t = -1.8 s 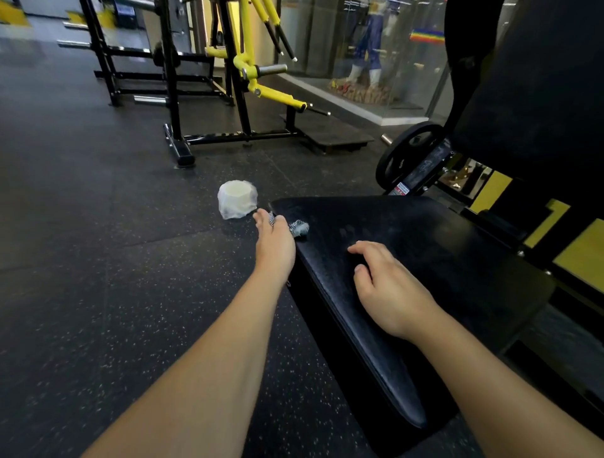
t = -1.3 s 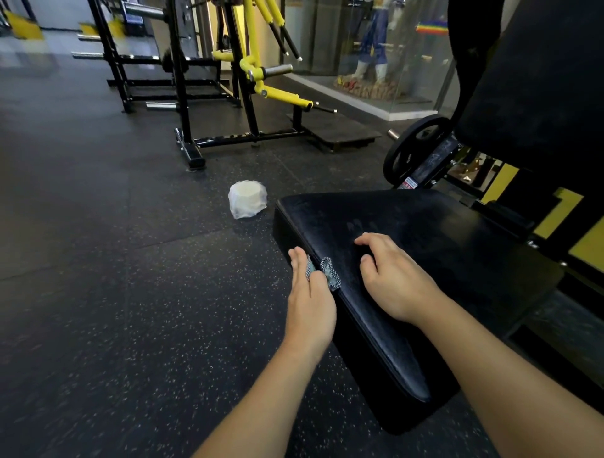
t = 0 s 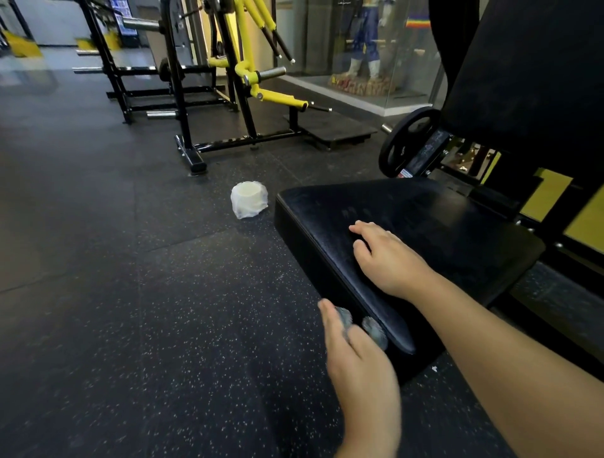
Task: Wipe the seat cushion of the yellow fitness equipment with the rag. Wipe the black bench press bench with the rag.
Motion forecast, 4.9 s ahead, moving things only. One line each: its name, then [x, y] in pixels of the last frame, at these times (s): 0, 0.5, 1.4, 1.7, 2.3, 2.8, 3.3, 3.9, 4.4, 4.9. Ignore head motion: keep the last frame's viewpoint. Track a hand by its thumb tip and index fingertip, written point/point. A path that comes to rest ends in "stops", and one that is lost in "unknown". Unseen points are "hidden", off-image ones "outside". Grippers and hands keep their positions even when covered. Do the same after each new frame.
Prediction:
teal cleaning rag: [368, 328] [313, 234] [332, 165] [409, 6] hidden hidden hidden hidden hidden hidden
left hand: [343, 326]/[321, 292] [283, 219]/[272, 199] [324, 130]/[338, 119] outside unknown
right hand: [359, 241]/[353, 224] [358, 239]/[351, 221] [362, 197]/[357, 186] outside/[399, 0] unknown

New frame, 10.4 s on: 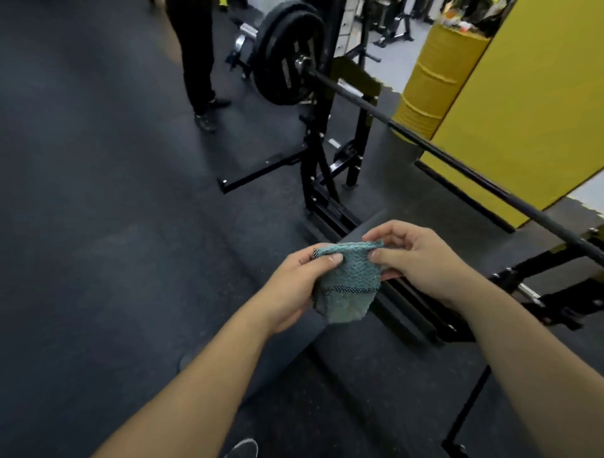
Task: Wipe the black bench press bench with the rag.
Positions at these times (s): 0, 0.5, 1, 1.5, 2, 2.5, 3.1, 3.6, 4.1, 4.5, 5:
teal cleaning rag: [347, 280] [303, 329] [244, 333] [232, 351] [211, 362] [216, 363] [220, 372] [221, 359] [218, 360] [240, 390] [225, 353]
left hand: [337, 259]/[349, 255] [291, 320]/[298, 313] [235, 327]/[240, 323] [223, 341]/[227, 339] [229, 364]/[226, 353] [238, 363]/[228, 349] [239, 378]/[235, 360] [241, 361]/[234, 346] [232, 352]/[224, 338] [256, 382]/[246, 367] [238, 343]/[229, 329]
right hand: [372, 255]/[365, 245] [315, 308]/[308, 301] [252, 319]/[245, 317] [247, 326]/[245, 323] [259, 316]/[260, 311] [278, 295]/[279, 288] [278, 292]/[279, 283] [257, 309]/[255, 299] [249, 358]/[236, 326] [263, 365]/[246, 324] [264, 362]/[253, 347]

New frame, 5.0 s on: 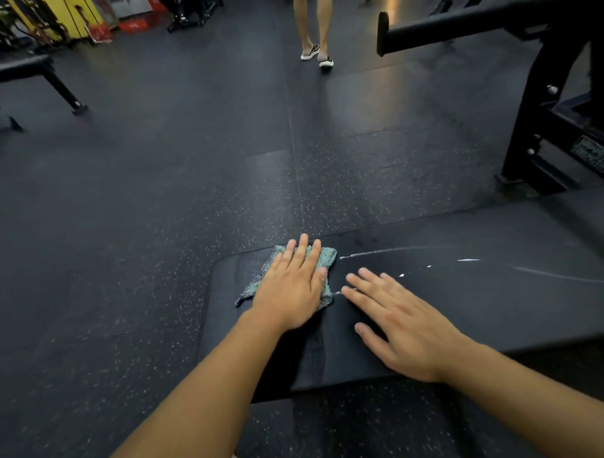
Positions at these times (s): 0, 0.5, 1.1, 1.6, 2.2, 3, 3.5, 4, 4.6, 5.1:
teal cleaning rag: [293, 272] [284, 288] [316, 275] [322, 264] [351, 257] [333, 311] [256, 260] [239, 266] [274, 329] [353, 288]
left hand: [322, 266]/[316, 238] [313, 286]/[301, 254] [336, 278]/[332, 246] [343, 267]/[335, 237] [381, 259]/[369, 230] [364, 327]/[370, 288] [277, 254]/[265, 233] [256, 263]/[245, 240] [306, 325]/[288, 285] [308, 280]/[313, 263]
right hand: [357, 325]/[345, 285] [374, 321]/[392, 329] [382, 317]/[399, 325] [388, 317]/[404, 326] [392, 317]/[405, 324] [395, 318]/[408, 326] [338, 315]/[351, 321] [308, 302]/[314, 302] [319, 293]/[317, 292] [341, 297]/[333, 273]

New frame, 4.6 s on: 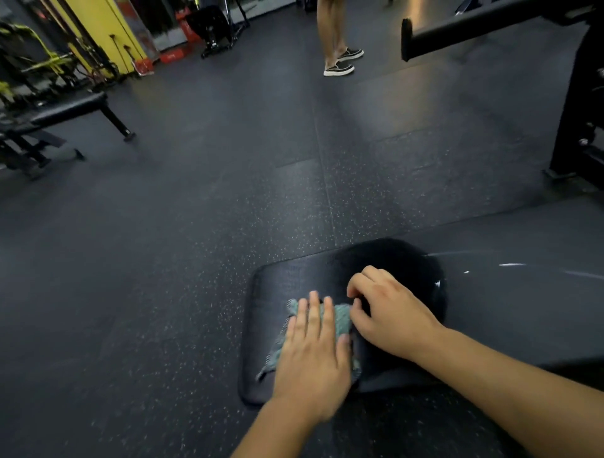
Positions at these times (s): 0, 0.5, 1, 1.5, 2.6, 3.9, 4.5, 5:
teal cleaning rag: [311, 335] [389, 296] [408, 284] [404, 246] [417, 247] [433, 316] [472, 237] [495, 275]
left hand: [342, 332]/[324, 293] [343, 288]/[347, 271] [329, 294]/[323, 266] [333, 294]/[327, 266] [331, 293]/[325, 264] [331, 295]/[322, 269] [330, 293]/[326, 266] [339, 295]/[326, 267]
right hand: [354, 301]/[353, 300] [377, 305]/[368, 281] [392, 297]/[426, 253] [393, 247]/[405, 216] [403, 258]/[408, 229] [416, 334]/[415, 289] [457, 246]/[462, 216] [483, 286]/[486, 250]

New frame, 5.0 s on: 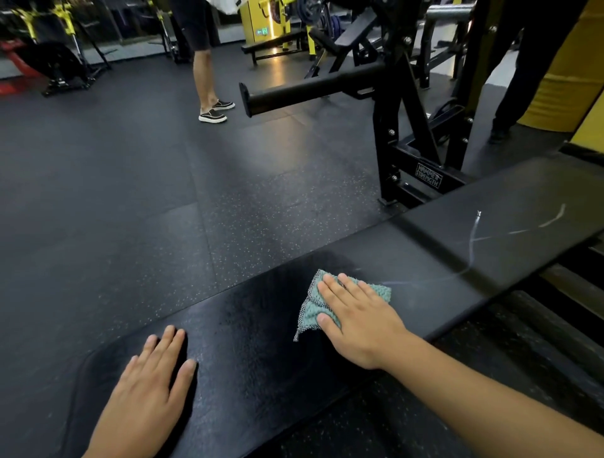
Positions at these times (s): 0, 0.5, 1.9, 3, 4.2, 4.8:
teal cleaning rag: [330, 298] [335, 299] [337, 254] [379, 293] [380, 250] [382, 266]
left hand: [187, 360]/[178, 329] [246, 330]/[234, 297] [311, 293]/[303, 265] [312, 294]/[304, 265] [346, 262]/[344, 239] [347, 263]/[345, 239]
right hand: [322, 312]/[322, 277] [326, 314]/[328, 278] [322, 259]/[326, 236] [367, 306]/[369, 271] [366, 259]/[370, 234] [365, 278]/[367, 250]

